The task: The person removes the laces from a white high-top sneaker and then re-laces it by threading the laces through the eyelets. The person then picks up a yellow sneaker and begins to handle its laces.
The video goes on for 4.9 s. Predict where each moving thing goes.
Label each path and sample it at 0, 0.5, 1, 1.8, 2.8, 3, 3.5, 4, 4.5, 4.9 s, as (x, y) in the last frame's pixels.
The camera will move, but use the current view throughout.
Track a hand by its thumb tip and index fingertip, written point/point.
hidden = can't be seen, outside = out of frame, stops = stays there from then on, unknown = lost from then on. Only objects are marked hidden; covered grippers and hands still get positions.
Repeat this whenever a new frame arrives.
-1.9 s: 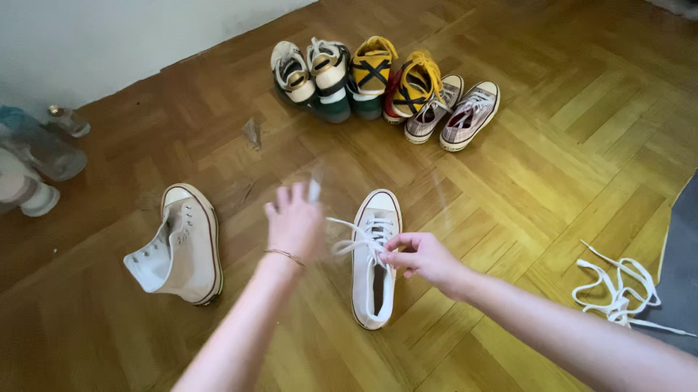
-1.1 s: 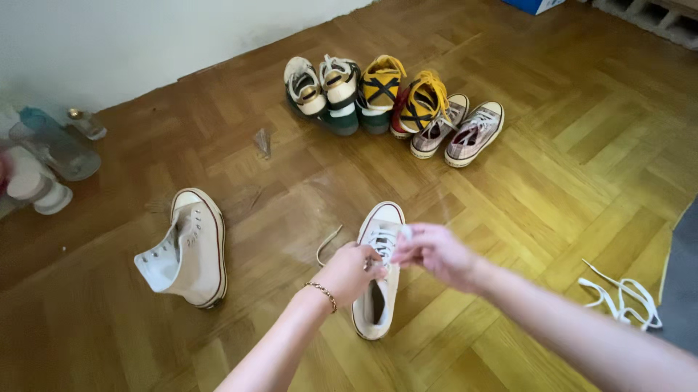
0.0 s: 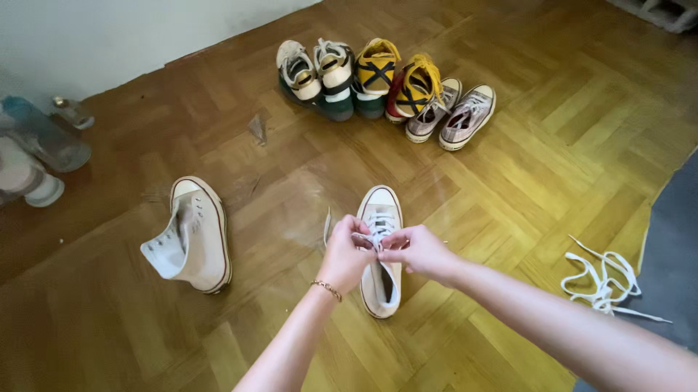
white high-top sneaker: (381, 253) (377, 256) (371, 246) (373, 244) (368, 236) (368, 236) (368, 236) (373, 244) stops
white shoelace: (377, 234) (378, 245) (374, 239) (376, 241) (368, 244) (371, 236) (369, 249) (376, 251) (378, 251) (374, 256)
left hand: (376, 253)/(365, 236) (377, 263)/(368, 257) (368, 242)/(364, 249) (364, 247)/(361, 247) (321, 230)/(322, 233) (294, 229)/(294, 226) (318, 265)/(301, 256) (371, 251)/(373, 253) (377, 261)/(376, 258) (363, 249)/(363, 254)
right hand: (381, 255)/(383, 247) (388, 267)/(392, 267) (395, 248)/(396, 245) (401, 254)/(404, 253) (413, 236)/(398, 242) (424, 234)/(432, 252) (362, 345)/(375, 342) (380, 264)/(384, 260) (387, 272)/(389, 255) (394, 273)/(393, 260)

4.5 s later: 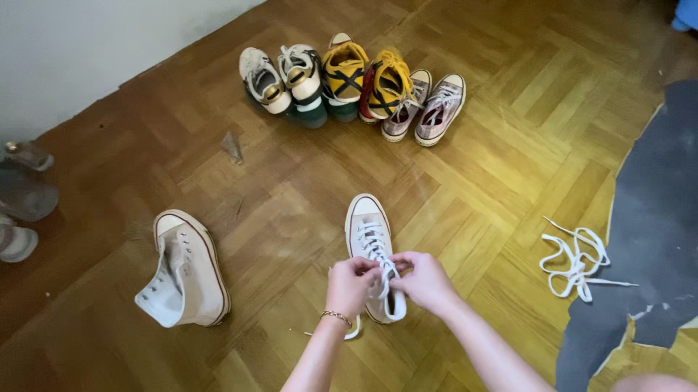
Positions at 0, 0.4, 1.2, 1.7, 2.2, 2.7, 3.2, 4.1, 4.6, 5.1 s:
left hand: (377, 272)/(376, 268) (361, 261)/(362, 264) (349, 250)/(352, 254) (358, 243)/(363, 246) (349, 274)/(349, 243) (332, 282)/(336, 262) (357, 272)/(348, 269) (369, 278)/(365, 282) stops
right hand: (389, 283)/(389, 264) (395, 282)/(392, 268) (393, 280)/(388, 272) (392, 278)/(390, 270) (391, 279)/(389, 270) (389, 280)/(387, 268) (390, 267)/(386, 272) (421, 259)/(415, 242) (412, 271)/(404, 258) (399, 278)/(389, 257)

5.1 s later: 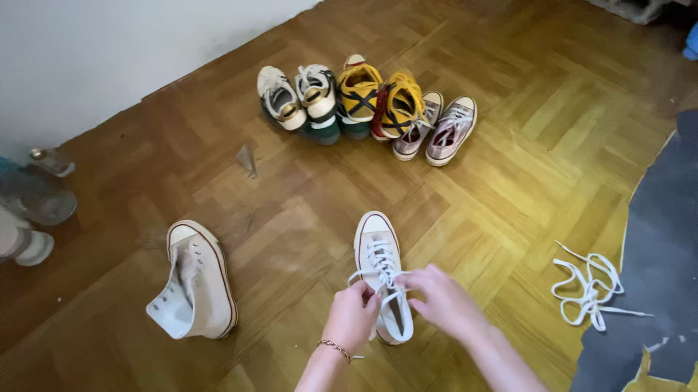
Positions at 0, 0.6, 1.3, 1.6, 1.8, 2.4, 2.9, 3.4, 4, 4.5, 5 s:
left hand: (379, 294)/(374, 299) (377, 300)/(372, 303) (378, 297)/(373, 300) (371, 285)/(376, 254) (374, 287)/(374, 284) (370, 279)/(371, 281) (382, 282)/(382, 287) (376, 283)/(377, 285) (374, 292)/(371, 293) (353, 288)/(334, 259) (340, 298)/(339, 292)
right hand: (411, 298)/(401, 276) (408, 293)/(409, 287) (442, 284)/(444, 283) (414, 282)/(405, 259) (396, 286)/(392, 271) (396, 347)/(411, 356) (399, 301)/(396, 297) (410, 299)/(405, 303) stops

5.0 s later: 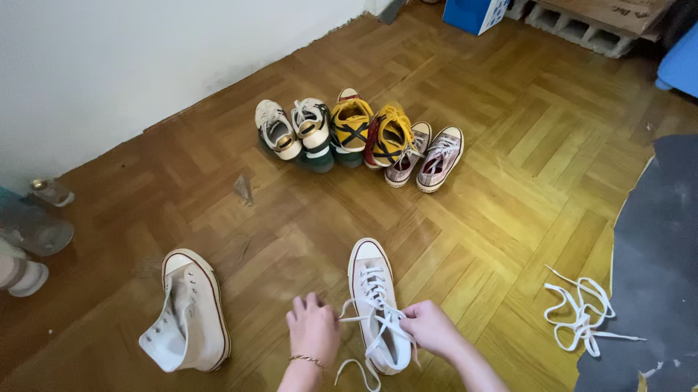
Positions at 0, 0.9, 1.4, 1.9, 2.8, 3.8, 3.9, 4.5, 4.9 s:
left hand: (336, 324)/(335, 318) (361, 315)/(365, 307) (346, 315)/(345, 313) (378, 315)/(371, 310) (367, 323)/(364, 320) (374, 318)/(367, 317) stops
right hand: (402, 322)/(396, 328) (397, 320)/(392, 308) (394, 321)/(391, 309) (392, 308)/(390, 315) (415, 292)/(410, 299) (393, 326)/(393, 319) (397, 322)/(397, 317) (392, 320)/(391, 316) (387, 320)/(384, 312)

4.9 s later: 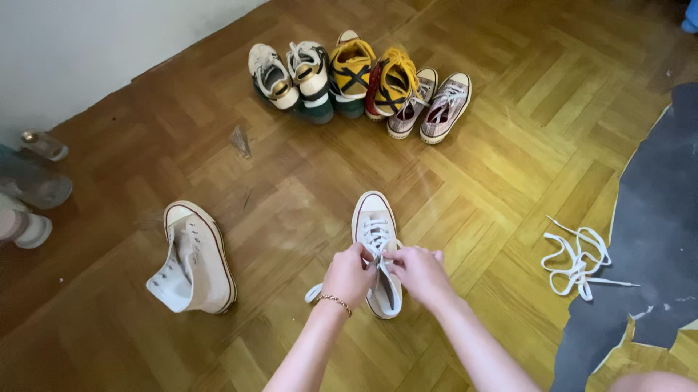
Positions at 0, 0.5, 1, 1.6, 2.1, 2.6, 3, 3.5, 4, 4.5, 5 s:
left hand: (373, 266)/(368, 261) (373, 264)/(369, 260) (369, 252)/(369, 246) (375, 252)/(374, 258) (362, 258)/(357, 252) (362, 260)/(357, 258) (345, 243)/(346, 250) (331, 259)/(331, 256) (340, 259)/(338, 256) (350, 256)/(352, 256) (334, 260)/(335, 258)
right hand: (388, 266)/(385, 260) (393, 264)/(393, 256) (385, 260)/(383, 252) (391, 256)/(390, 255) (387, 258)/(387, 252) (388, 255)/(387, 250) (390, 254)/(388, 251) (393, 256)/(390, 252) (394, 256)/(389, 252) (401, 260)/(394, 256) (396, 258)/(389, 257)

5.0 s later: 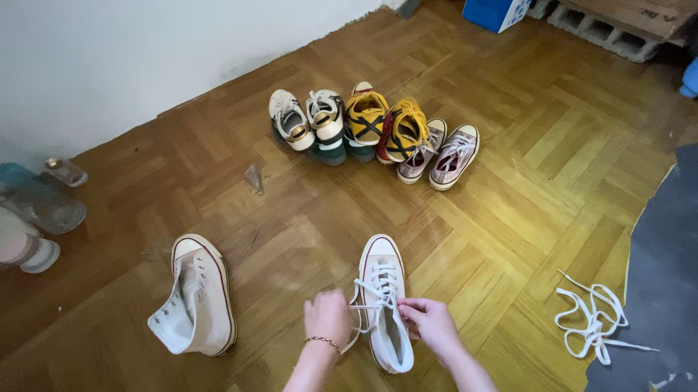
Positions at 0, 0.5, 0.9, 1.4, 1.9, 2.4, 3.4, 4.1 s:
white shoelace: (376, 297) (378, 293) (383, 300) (387, 300) (389, 299) (387, 298) (388, 296) (390, 293)
left hand: (340, 307)/(342, 304) (384, 310)/(373, 304) (373, 318)/(366, 312) (375, 316)/(369, 314) (377, 317)/(370, 314) (378, 318)/(372, 313) (379, 320)/(372, 312) (388, 316)/(379, 319)
right hand: (403, 307)/(396, 306) (395, 300)/(392, 302) (405, 305)/(405, 308) (418, 300)/(414, 311) (445, 284)/(426, 289) (410, 319)/(412, 287) (433, 315)/(435, 308) (437, 312)/(444, 291)

